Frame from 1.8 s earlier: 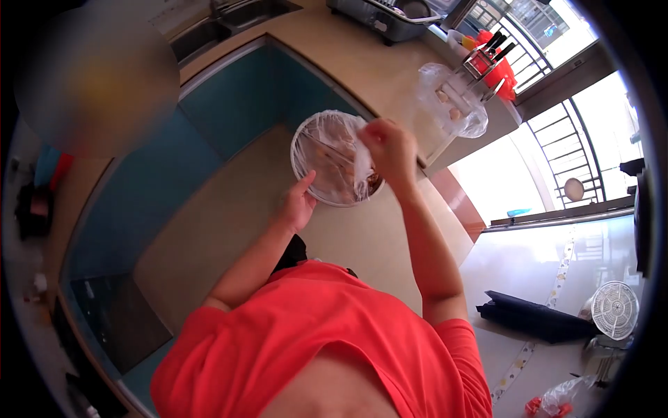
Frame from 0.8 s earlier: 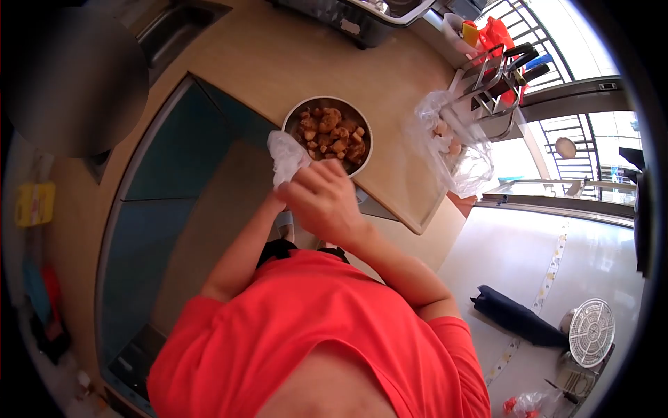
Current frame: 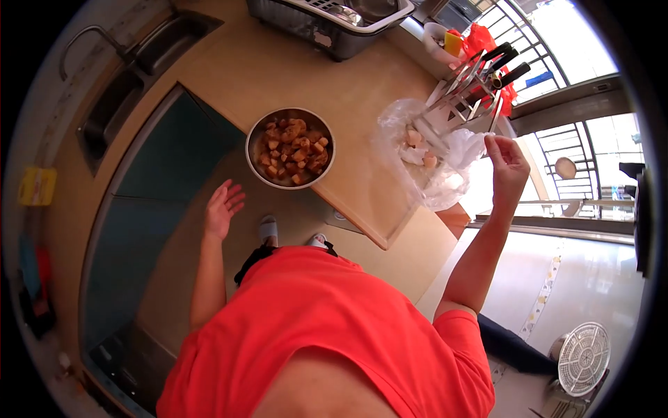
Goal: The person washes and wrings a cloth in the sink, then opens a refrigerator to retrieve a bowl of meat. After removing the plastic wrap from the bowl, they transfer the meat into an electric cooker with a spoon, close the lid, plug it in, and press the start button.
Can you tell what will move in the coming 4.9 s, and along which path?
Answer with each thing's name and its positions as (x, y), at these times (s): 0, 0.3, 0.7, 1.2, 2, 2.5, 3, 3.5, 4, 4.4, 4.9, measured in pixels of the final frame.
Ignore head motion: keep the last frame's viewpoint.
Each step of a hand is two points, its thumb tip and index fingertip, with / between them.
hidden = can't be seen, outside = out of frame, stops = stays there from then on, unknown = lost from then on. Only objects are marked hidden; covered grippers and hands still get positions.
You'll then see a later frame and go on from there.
stainless steel bowl: (290, 148) (290, 148) (290, 148) (292, 148) (149, 105) (129, 100) (129, 101) (129, 133) (133, 232) (96, 288) (61, 322)
clear plastic wrap: (457, 152) (429, 152) (427, 153) (427, 153) (427, 153) hidden hidden hidden hidden hidden hidden
metal spoon: hidden hidden hidden hidden hidden hidden outside (182, 96) (85, 134) (31, 174) hidden
marinated meat chunks: (292, 150) (292, 150) (292, 150) (296, 151) (152, 105) (133, 99) (133, 101) (130, 134) (134, 232) (98, 287) (62, 320)
left hand: (222, 189)/(230, 181) (225, 198)/(231, 190) (230, 173)/(240, 173) (256, 146)/(269, 152) (113, 127)/(125, 124) (103, 131)/(114, 124) (113, 131)/(124, 124) (132, 153)/(135, 154) (149, 232)/(147, 240) (105, 290)/(105, 289) (68, 337)/(72, 334)
right hand: (490, 138)/(491, 138) (464, 143)/(467, 142) (454, 150)/(468, 133) (428, 150)/(424, 178) outside outside outside (172, 83)/(174, 91) (147, 164)/(152, 167) (63, 227)/(65, 234) unknown

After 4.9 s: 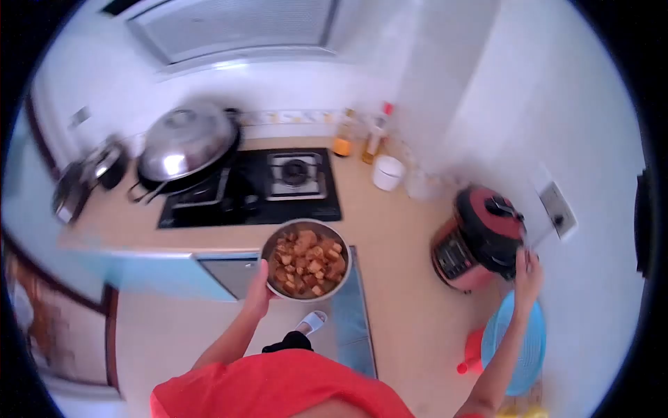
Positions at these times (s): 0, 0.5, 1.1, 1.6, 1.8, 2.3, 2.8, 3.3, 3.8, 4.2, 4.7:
stainless steel bowl: (305, 260) (365, 199) (367, 201) (387, 205) (409, 193) (486, 188) (497, 195) (494, 194) (491, 203) (490, 207) (493, 201)
metal spoon: (541, 238) (486, 191) (526, 246) (550, 291) (552, 277) (556, 238) (522, 199) (514, 191) (502, 198) (501, 204) (512, 198)
red and black cooker lid: (495, 225) (484, 219) (521, 205) (525, 311) (518, 309) (522, 257) stops
marinated meat chunks: (308, 263) (367, 200) (369, 202) (388, 207) (409, 195) (484, 189) (497, 195) (493, 193) (488, 204) (486, 210) (489, 202)
left hand: (261, 262)/(278, 262) (329, 184)/(339, 192) (337, 185)/(345, 194) (359, 186)/(365, 194) (383, 171)/(388, 178) (472, 157)/(467, 174) (493, 169)/(491, 167) (496, 170)/(501, 169) (499, 182)/(504, 181) (500, 185)/(503, 186) (504, 177)/(507, 180)
right hand: (519, 251)/(526, 246) (483, 195)/(498, 189) (536, 191)/(541, 197) (545, 294)/(547, 304) (537, 301)/(540, 309) (554, 260)/(556, 252) (525, 210)/(527, 209) (520, 201)/(520, 199) (514, 208)/(513, 205) (514, 215)/(512, 212) (520, 211)/(521, 207)

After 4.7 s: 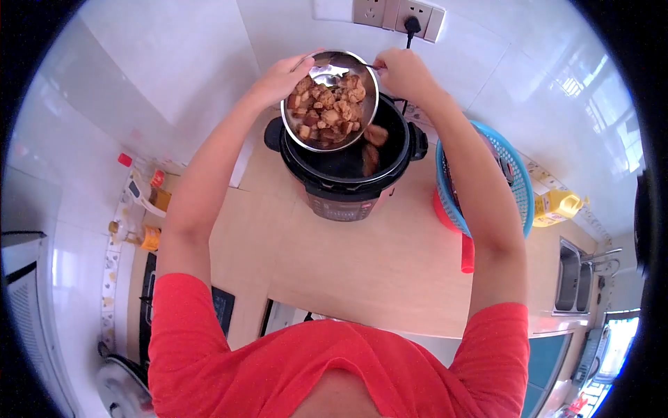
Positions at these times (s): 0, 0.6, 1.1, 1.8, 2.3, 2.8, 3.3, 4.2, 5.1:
stainless steel bowl: (330, 101) (332, 104) (329, 94) (333, 89) (328, 90) (329, 95) (325, 91) (330, 95) (336, 88)
metal spoon: (353, 66) (333, 75) (331, 95) (363, 63) (365, 78) (366, 93) (357, 80) (344, 94) (338, 83)
left hand: (313, 58)/(321, 51) (314, 52)/(320, 55) (320, 54)/(325, 47) (317, 55)/(321, 44) (326, 58)/(327, 49) (319, 57)/(319, 45) (317, 53)/(317, 47) (323, 56)/(321, 47) (325, 51)/(326, 43)
right hand: (382, 71)/(376, 64) (355, 73)/(344, 68) (367, 91)/(357, 87) (404, 78)/(401, 74) (376, 83)/(378, 85) (403, 106)/(400, 103) (397, 100)/(398, 97) (388, 102)/(381, 99) (370, 92)/(369, 88)

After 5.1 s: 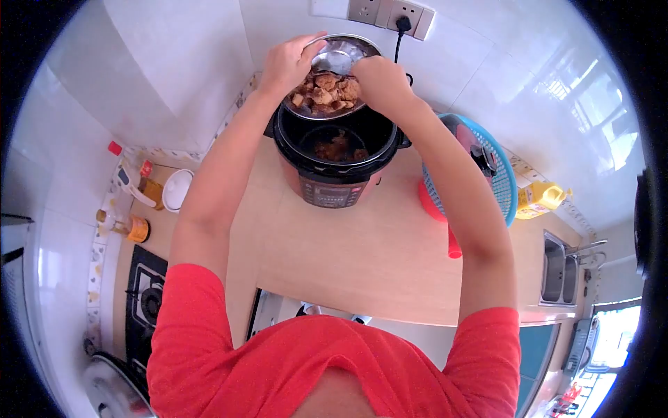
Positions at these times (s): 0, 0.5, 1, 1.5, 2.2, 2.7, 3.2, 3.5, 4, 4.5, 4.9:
stainless steel bowl: (332, 77) (327, 63) (335, 64) (326, 70) (333, 71) (328, 77) (323, 62) stops
metal spoon: (334, 73) (327, 70) (319, 67) (331, 54) (340, 93) (360, 78) (354, 87) (361, 58) (346, 79) (348, 60) (358, 58)
marinated meat chunks: (326, 94) (333, 145) stops
left hand: (325, 43)/(325, 36) (315, 33)/(313, 24) (312, 26)/(311, 20) (311, 32)/(311, 25) (320, 30)/(318, 22) (321, 38)/(323, 29) (316, 30)/(317, 18) (311, 30)/(311, 22) stops
right hand: (363, 82)/(362, 79) (367, 93)/(363, 92) (351, 75)/(346, 71) (368, 69)/(365, 64) (387, 94)/(373, 87) (399, 89)/(390, 82) (388, 96)/(378, 90) (403, 76)/(399, 72) (391, 92)/(380, 86) (402, 81)/(390, 72) (405, 84)/(395, 71)

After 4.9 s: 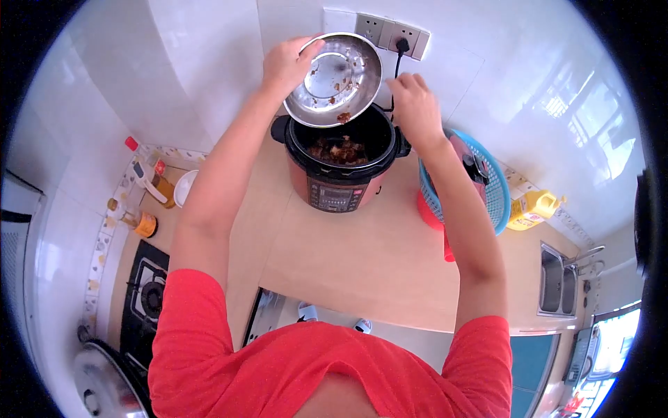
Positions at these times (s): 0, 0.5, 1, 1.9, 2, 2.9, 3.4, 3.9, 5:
stainless steel bowl: (332, 79) (331, 80) (326, 79) (328, 82) (327, 84) (328, 85) (327, 85) (328, 83) (317, 66)
metal spoon: (361, 73) (356, 90) (354, 78) (360, 97) (355, 97) (349, 103) (364, 77) (349, 110) (357, 128)
left hand: (322, 44)/(321, 40) (316, 41)/(313, 39) (306, 41)/(301, 42) (312, 44)/(306, 42) (311, 45)/(305, 43) (319, 48)/(315, 43) (316, 48)/(308, 43) (315, 47)/(313, 42) (302, 43)/(299, 35)
right hand: (400, 96)/(392, 85) (395, 105)/(388, 97) (392, 97)/(383, 90) (401, 108)/(389, 98) (402, 107)/(389, 97) (390, 119)/(379, 110) (403, 97)/(393, 87) (386, 118)/(376, 112) (389, 133)/(382, 130)

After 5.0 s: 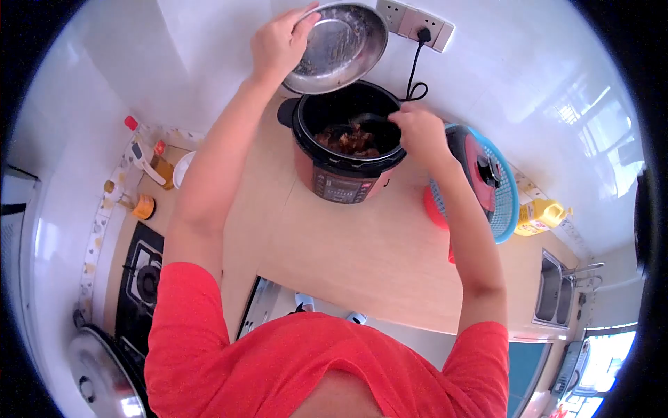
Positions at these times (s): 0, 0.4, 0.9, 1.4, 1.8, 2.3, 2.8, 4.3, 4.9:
stainless steel bowl: (334, 48) (322, 46) (319, 44) (320, 61) (319, 56) (336, 51) (335, 54) (349, 62) (348, 60)
metal spoon: (372, 118) (366, 134) (347, 115) (348, 89) (350, 64) (351, 27) (342, 78) (388, 38) (354, 92)
left hand: (319, 23)/(316, 13) (293, 28)/(289, 18) (286, 16)/(282, 14) (290, 21)/(287, 17) (288, 19)/(285, 18) (287, 22)/(299, 24) (296, 23)/(307, 19) (309, 27)/(319, 23) (302, 27)/(312, 24)
right hand: (406, 126)/(398, 122) (379, 121)/(379, 122) (367, 114)/(361, 112) (375, 106)/(375, 107) (386, 109)/(379, 105) (388, 46)/(381, 39) (383, 78)/(368, 71) (426, 65)/(418, 56) (401, 95)/(392, 88)

